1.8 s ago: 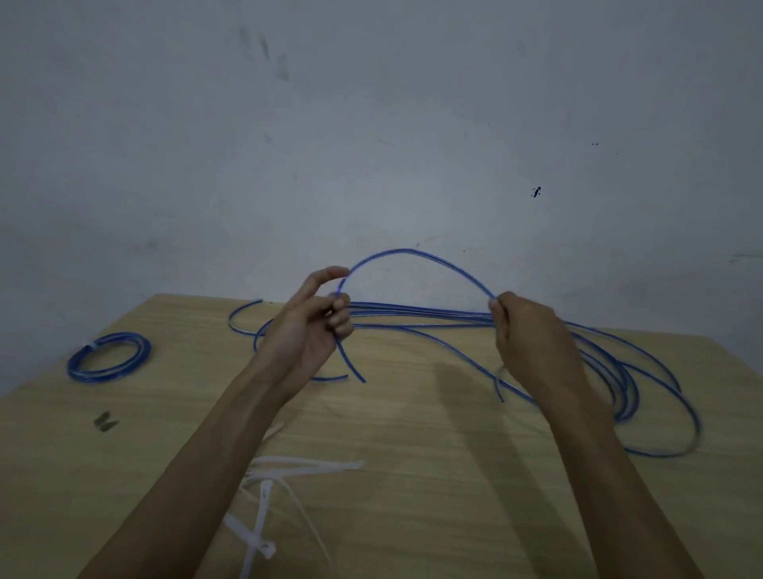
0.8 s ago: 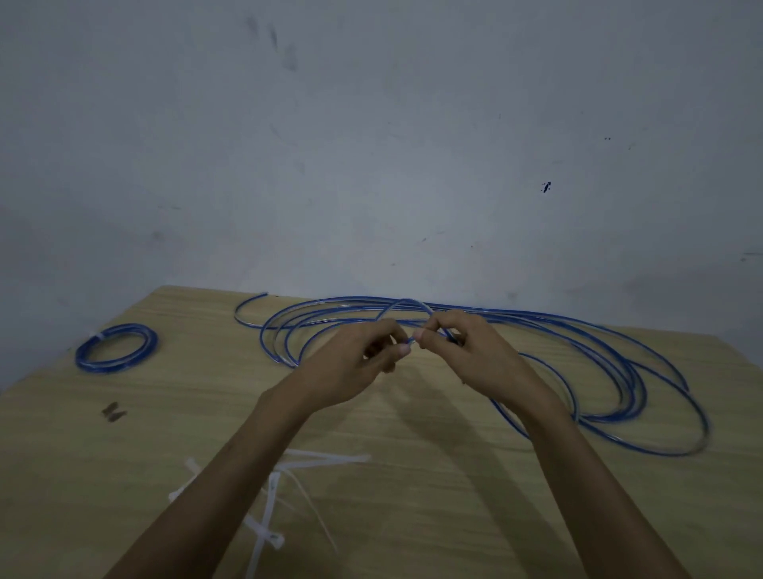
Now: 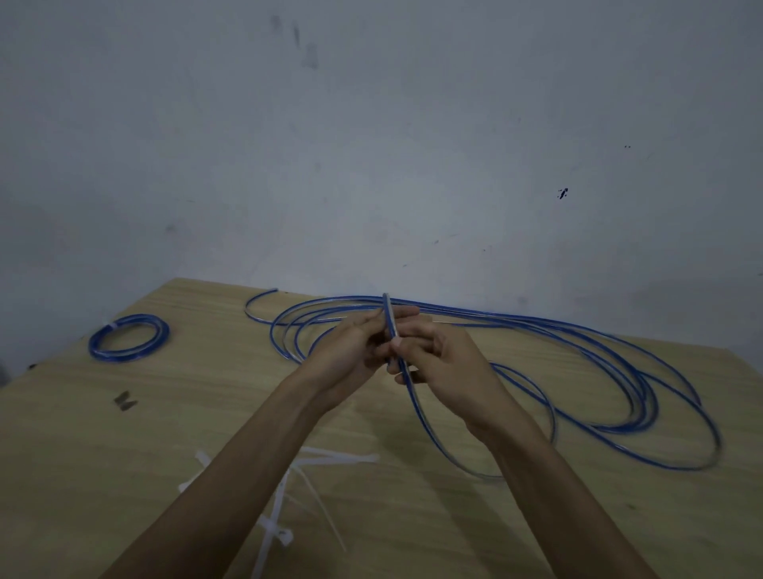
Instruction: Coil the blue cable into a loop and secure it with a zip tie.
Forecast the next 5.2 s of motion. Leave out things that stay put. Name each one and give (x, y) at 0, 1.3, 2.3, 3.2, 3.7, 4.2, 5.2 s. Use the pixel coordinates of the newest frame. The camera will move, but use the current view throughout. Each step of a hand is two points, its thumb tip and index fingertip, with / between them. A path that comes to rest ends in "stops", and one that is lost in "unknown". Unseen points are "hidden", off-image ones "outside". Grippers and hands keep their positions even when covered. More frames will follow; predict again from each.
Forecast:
blue cable: (402, 358) (421, 325) (460, 333) (425, 310) (411, 285) (409, 278) (412, 309)
left hand: (390, 312)/(418, 314) (374, 286)/(372, 306) (435, 354)/(441, 382) (426, 352)/(427, 372) (413, 341)/(412, 359) (407, 310)/(420, 329) (346, 269)/(350, 272)
right hand: (399, 340)/(382, 340) (464, 349)/(449, 347) (495, 304)/(495, 299) (457, 328)/(436, 311) (466, 317)/(443, 295) (436, 323)/(412, 316) (413, 365)/(404, 372)

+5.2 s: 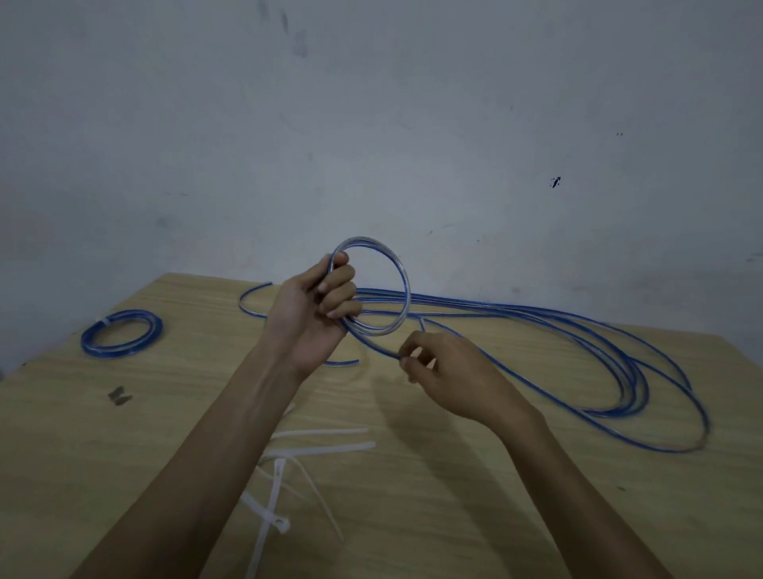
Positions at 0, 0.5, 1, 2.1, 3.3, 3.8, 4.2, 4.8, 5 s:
blue cable: (405, 298) (409, 298) (429, 325) (412, 402) (423, 404) (390, 410) (392, 417) (317, 408) (323, 366)
left hand: (338, 259)/(342, 262) (346, 257)/(365, 257) (379, 286)/(391, 299) (405, 321)/(426, 330) (425, 314)/(421, 343) (400, 314)/(388, 345) (393, 348)/(390, 343) (294, 331)/(287, 336) (271, 329)/(264, 339)
right hand: (407, 354)/(398, 362) (430, 332)/(428, 328) (447, 317)/(445, 282) (432, 292)/(415, 330) (441, 307)/(443, 329) (404, 336)/(397, 321) (399, 343)/(404, 352) (329, 360)/(337, 334) (303, 422)/(312, 427)

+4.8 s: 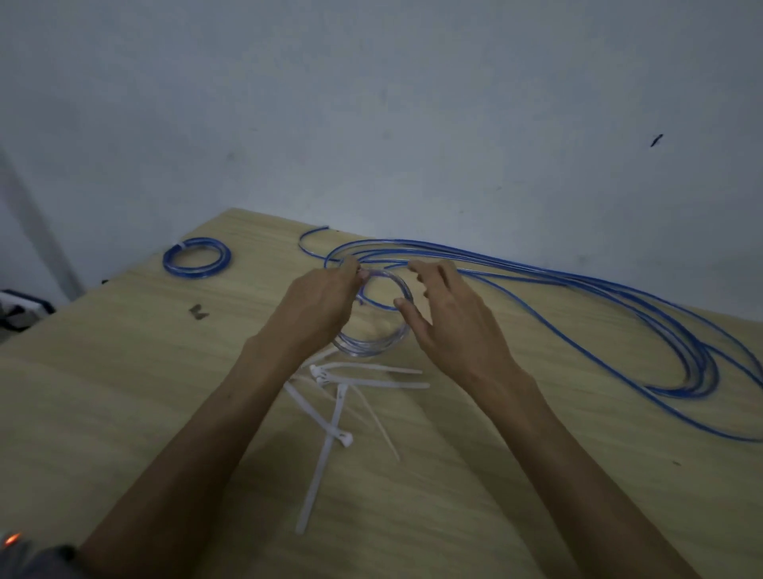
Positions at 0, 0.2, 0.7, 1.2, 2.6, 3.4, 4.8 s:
blue cable: (379, 345) (387, 307) (394, 315) (378, 304) (383, 361) (404, 397) (403, 392)
white zip tie: (323, 457) (323, 457) (322, 458) (380, 347) (389, 266) (422, 282) (412, 311)
left hand: (365, 269)/(355, 274) (342, 265)/(332, 275) (348, 274)/(338, 289) (326, 269)/(319, 286) (377, 277)/(395, 282) (410, 305)/(424, 320) (406, 306)/(418, 312)
right hand: (399, 300)/(407, 276) (370, 353)/(377, 359) (347, 395)/(342, 390) (424, 305)/(427, 308) (385, 319)/(382, 308) (423, 288)/(415, 281) (416, 294)/(411, 285)

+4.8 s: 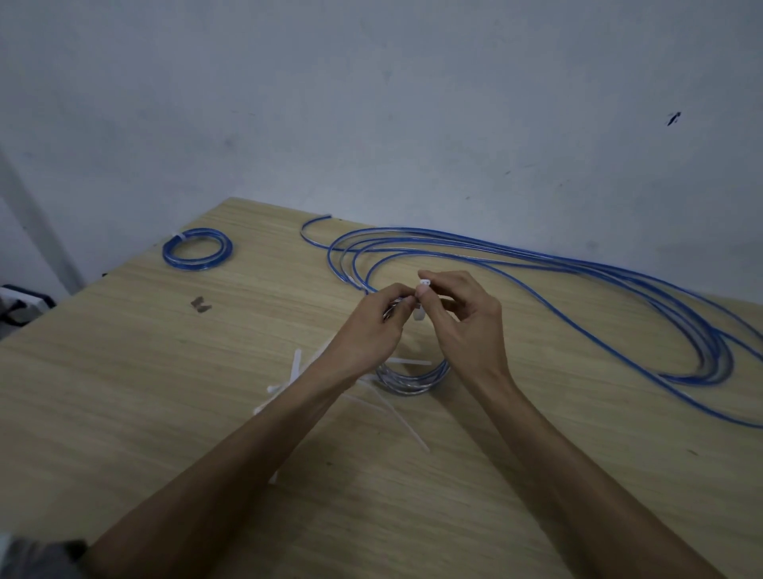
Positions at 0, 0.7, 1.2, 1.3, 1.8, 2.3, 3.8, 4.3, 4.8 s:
blue cable: (411, 383) (433, 392) (433, 395) (432, 393) (444, 410) (446, 410) (464, 413) (463, 435) (474, 432)
white zip tie: (421, 301) (428, 309) (431, 306) (431, 304) (445, 310) (447, 306) (457, 320) (460, 321) (474, 320)
left hand: (413, 295)/(426, 302) (418, 300)/(434, 315) (424, 296)/(433, 323) (422, 294)/(430, 323) (435, 307)/(423, 337) (437, 308)/(433, 341) (449, 324)/(451, 342) (453, 327)/(460, 365) (468, 336)/(459, 372)
right hand: (424, 284)/(418, 274) (432, 284)/(430, 288) (435, 275)/(434, 279) (437, 273)/(432, 280) (447, 269)/(447, 275) (464, 260)/(458, 272) (464, 263)/(467, 277) (461, 262)/(463, 276) (477, 263)/(478, 278)

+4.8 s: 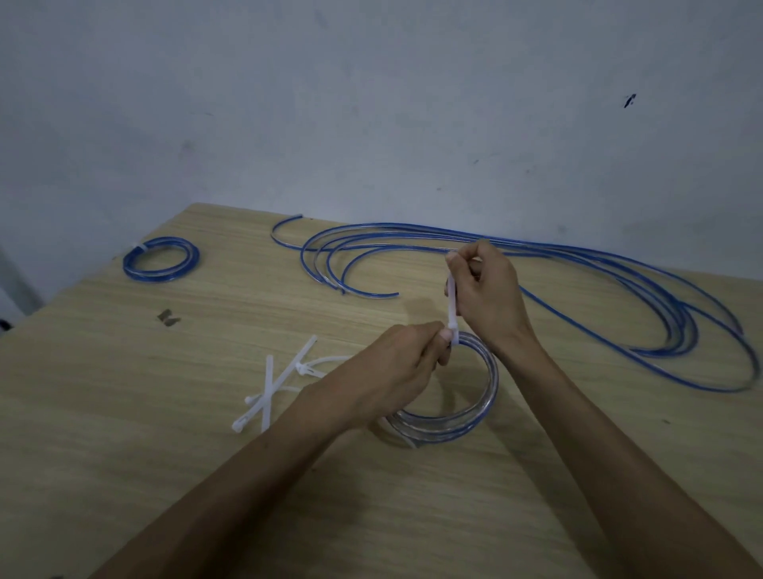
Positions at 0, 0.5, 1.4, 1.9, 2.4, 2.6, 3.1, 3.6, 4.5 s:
blue cable: (459, 424) (452, 403) (396, 378) (382, 384) (395, 360) (400, 363) (397, 370) (303, 309) (222, 239)
white zip tie: (452, 312) (441, 308) (374, 262) (377, 262) (397, 250) (398, 252) (383, 264) (273, 225) (190, 197)
left hand: (447, 328)/(440, 365) (439, 322)/(435, 365) (367, 293)/(382, 319) (354, 278)/(360, 304) (366, 271)/(388, 275) (372, 276)/(390, 280) (370, 281)/(391, 284) (254, 239)/(275, 240) (186, 198)/(190, 206)
right hand: (451, 254)/(453, 269) (440, 243)/(444, 258) (397, 289)/(389, 289) (383, 294)/(378, 292) (398, 273)/(395, 273) (402, 277)/(397, 276) (397, 288)/(392, 284) (319, 253)/(330, 235) (232, 199)/(236, 210)

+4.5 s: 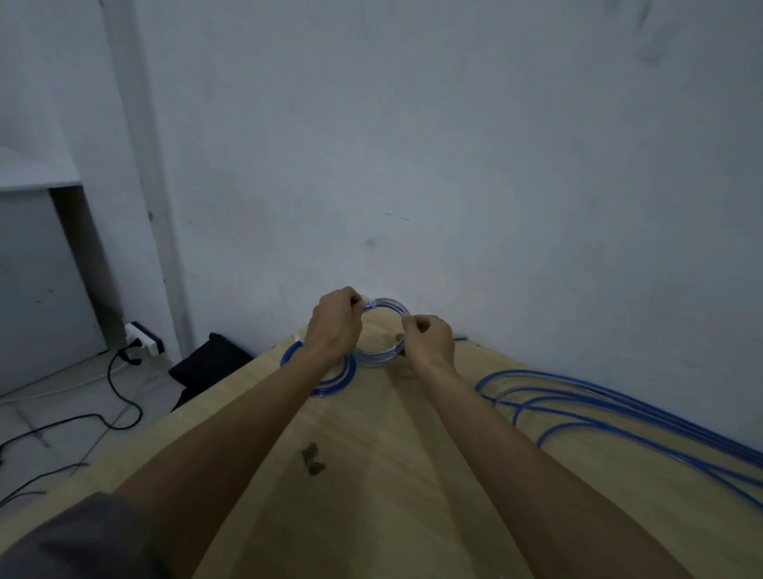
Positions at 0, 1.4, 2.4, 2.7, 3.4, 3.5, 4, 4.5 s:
white zip tie: (367, 303) (385, 314) stops
blue cable: (620, 436) (620, 436) (620, 436) outside outside outside (761, 489) (750, 503)
left hand: (359, 299)/(359, 307) (676, 532)/(659, 523) (725, 561)/outside (709, 509)/(728, 486) (658, 461)/(651, 471) (656, 451)/(662, 472) (713, 463)/(719, 452) outside
right hand: (406, 312)/(403, 322) outside/(739, 553) outside outside outside outside outside outside

